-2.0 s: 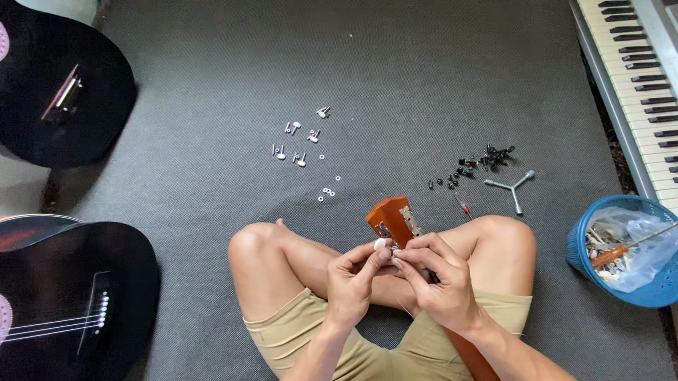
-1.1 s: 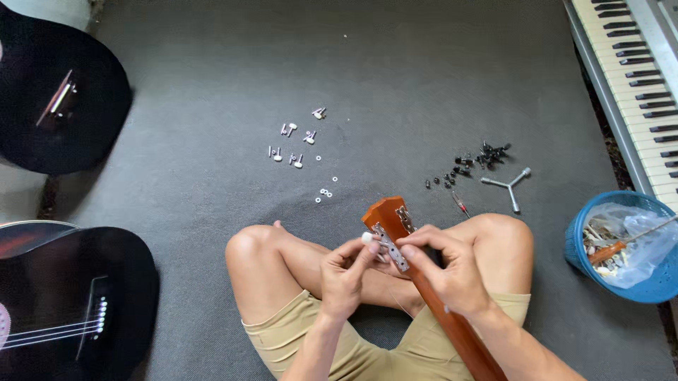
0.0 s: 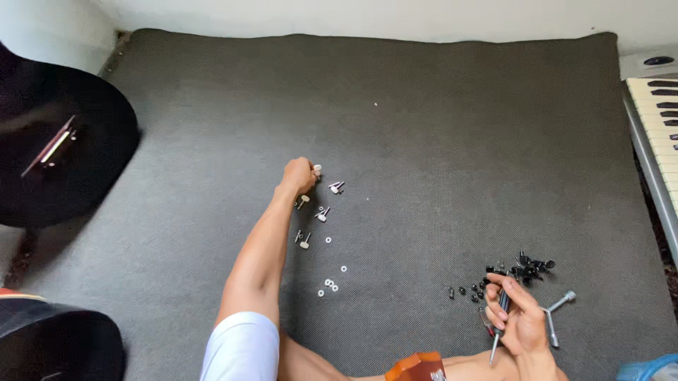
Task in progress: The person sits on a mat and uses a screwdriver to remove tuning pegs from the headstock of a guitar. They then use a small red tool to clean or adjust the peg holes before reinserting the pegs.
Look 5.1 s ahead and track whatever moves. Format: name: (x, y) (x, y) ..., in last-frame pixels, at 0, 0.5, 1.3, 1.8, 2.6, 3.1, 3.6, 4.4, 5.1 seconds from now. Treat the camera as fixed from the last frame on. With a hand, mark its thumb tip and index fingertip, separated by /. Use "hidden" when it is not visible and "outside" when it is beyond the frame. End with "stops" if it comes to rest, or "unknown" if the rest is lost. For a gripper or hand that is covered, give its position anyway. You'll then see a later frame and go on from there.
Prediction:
brown acoustic guitar: (418, 370) (418, 370) (418, 370) (418, 370) outside outside outside outside outside
black-handled screwdriver: (502, 309) (500, 302) (499, 303) (498, 306) (508, 343) outside (591, 304) hidden hidden
small red and clear screwdriver: (490, 329) (490, 329) (490, 329) (490, 329) (490, 329) (490, 329) (490, 329) (490, 329) (522, 351)
left hand: (314, 173)/(315, 174) (316, 171)/(313, 161) (317, 177)/(306, 173) (306, 170)/(304, 175) outside outside outside outside (380, 363)/(386, 358)
right hand: (506, 283)/(488, 276) (503, 279)/(487, 273) (500, 280)/(484, 273) (497, 283)/(484, 273) (498, 300)/(485, 296) (548, 373)/(522, 350) (565, 291)/(571, 284) (546, 288)/(554, 291) (521, 333)/(533, 322)

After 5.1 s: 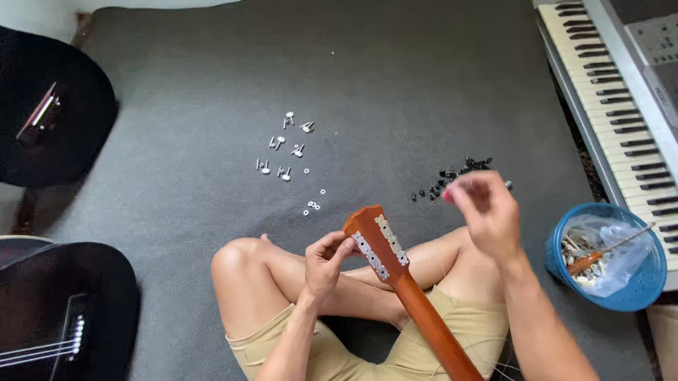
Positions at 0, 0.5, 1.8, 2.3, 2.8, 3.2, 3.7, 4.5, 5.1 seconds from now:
brown acoustic guitar: (413, 298) (412, 297) (406, 287) (410, 279) (409, 279) (407, 289) (410, 297) (403, 290) (402, 287)
small red and clear screwdriver: (449, 195) (392, 263) (371, 254) hidden hidden hidden (380, 242) (369, 250) (372, 249)
left hand: (351, 239)/(356, 237) (362, 246)/(349, 222) (359, 242)/(350, 223) (357, 236)/(353, 224) (358, 236)/(353, 228) (352, 235)/(351, 223) (354, 236)/(351, 224) (351, 240)/(331, 214) (351, 237)/(351, 225)
right hand: (451, 189)/(459, 179) (397, 274)/(402, 264) (371, 267)/(381, 264) (384, 267)/(365, 278) (386, 249)/(381, 271) (378, 257)/(366, 261) (369, 254)/(365, 239) (373, 258)/(386, 257) (381, 260)/(381, 257)

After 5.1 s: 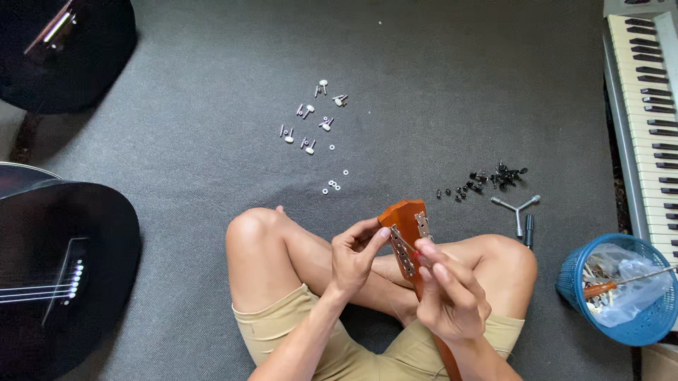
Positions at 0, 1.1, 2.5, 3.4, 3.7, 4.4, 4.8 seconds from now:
small red and clear screwdriver: (421, 254) (422, 265) (423, 263) (433, 264) stops
left hand: (386, 232)/(386, 219) (391, 243)/(390, 230) (394, 244)/(397, 232) (394, 244)/(397, 233) (394, 244)/(398, 233) (395, 244)/(399, 233) (401, 245)/(399, 232)
right hand: (428, 268)/(437, 268) (425, 289)/(445, 287) (438, 282)/(449, 281) (432, 281)/(459, 287) (433, 287)/(451, 287) (432, 284)/(460, 290) (432, 279)/(451, 287)

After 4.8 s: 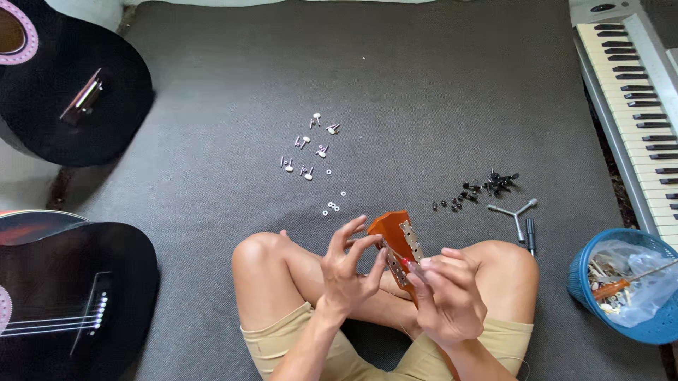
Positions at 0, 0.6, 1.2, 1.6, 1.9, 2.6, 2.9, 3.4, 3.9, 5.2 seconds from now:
brown acoustic guitar: (416, 297) (423, 295) (421, 295) (423, 292) (424, 292) (424, 292) (424, 292) (424, 293) (425, 299) (430, 300)
small red and clear screwdriver: (408, 262) (404, 264) (408, 258) (407, 261) (406, 261) (406, 261) (408, 259) (409, 257) (433, 265) (472, 214)
left hand: (384, 250)/(381, 237) (381, 246)/(377, 240) (381, 246)/(381, 240) (381, 245)/(380, 239) (380, 246)/(378, 241) (379, 245)/(379, 242) (380, 246)/(380, 239) (380, 245)/(378, 240) (380, 244)/(380, 240) (319, 181)/(318, 178)
right hand: (412, 277)/(426, 280) (407, 282)/(427, 281) (421, 276)/(427, 271) (410, 280)/(427, 276) (408, 277)/(430, 273) (404, 277)/(428, 272) (410, 272)/(426, 270) (417, 275)/(432, 267) (442, 281)/(466, 284) (487, 208)/(493, 202)

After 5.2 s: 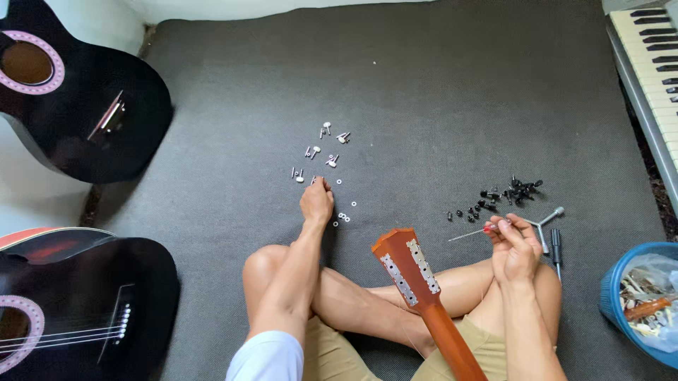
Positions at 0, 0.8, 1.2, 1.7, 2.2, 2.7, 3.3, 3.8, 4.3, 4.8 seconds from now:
small red and clear screwdriver: (487, 230) (475, 290) (427, 316) (420, 316) (406, 314) (395, 317) (391, 306) (387, 297) (402, 299) (415, 291)
left hand: (329, 194)/(327, 191) (359, 253)/(372, 246) (401, 297)/(390, 270) (395, 294)/(389, 272) (388, 286)/(388, 272) (389, 283)/(392, 278) (388, 277)/(389, 278) (390, 280)/(390, 275) (387, 281)/(390, 278) (391, 279)/(390, 283)
right hand: (504, 223)/(510, 217) (503, 293)/(508, 281) (430, 333)/(442, 325) (421, 329)/(432, 322) (410, 329)/(418, 322) (407, 335)/(402, 327) (418, 317)/(414, 339) (385, 328)/(387, 323) (405, 310)/(405, 292) (414, 293)/(407, 269)

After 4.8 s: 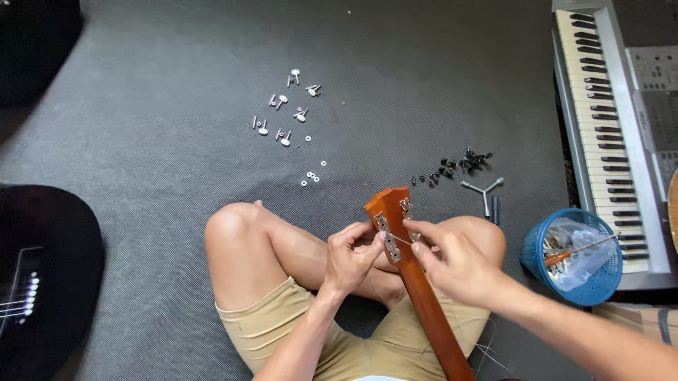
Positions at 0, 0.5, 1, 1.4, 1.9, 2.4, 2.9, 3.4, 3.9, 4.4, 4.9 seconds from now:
brown acoustic guitar: (417, 286) (415, 284) (416, 286) (421, 288) (428, 288) (433, 287) (431, 288) (430, 287) (430, 286) (433, 286) (450, 292)
small red and clear screwdriver: (411, 244) (404, 242) (408, 247) (411, 252) (416, 259) (422, 261) (421, 261) (419, 259) (423, 262) stops
left hand: (383, 234)/(381, 238) (381, 234)/(385, 233) (380, 233)/(385, 233) (380, 234)/(379, 242) (383, 236)/(385, 237) (381, 235)/(380, 247) (382, 235)/(380, 244) (381, 236)/(383, 239) (382, 236)/(383, 237) (380, 238)/(379, 228) (393, 231)/(394, 233)
right hand: (413, 245)/(401, 224) (408, 246)/(390, 235) (409, 267)/(395, 246) (409, 276)/(402, 276) (417, 274)/(444, 271) (420, 279)/(437, 276) (423, 282)/(431, 279) (430, 281)/(442, 279) (424, 282)/(442, 278) (428, 276)/(445, 276) (432, 282)/(445, 281)

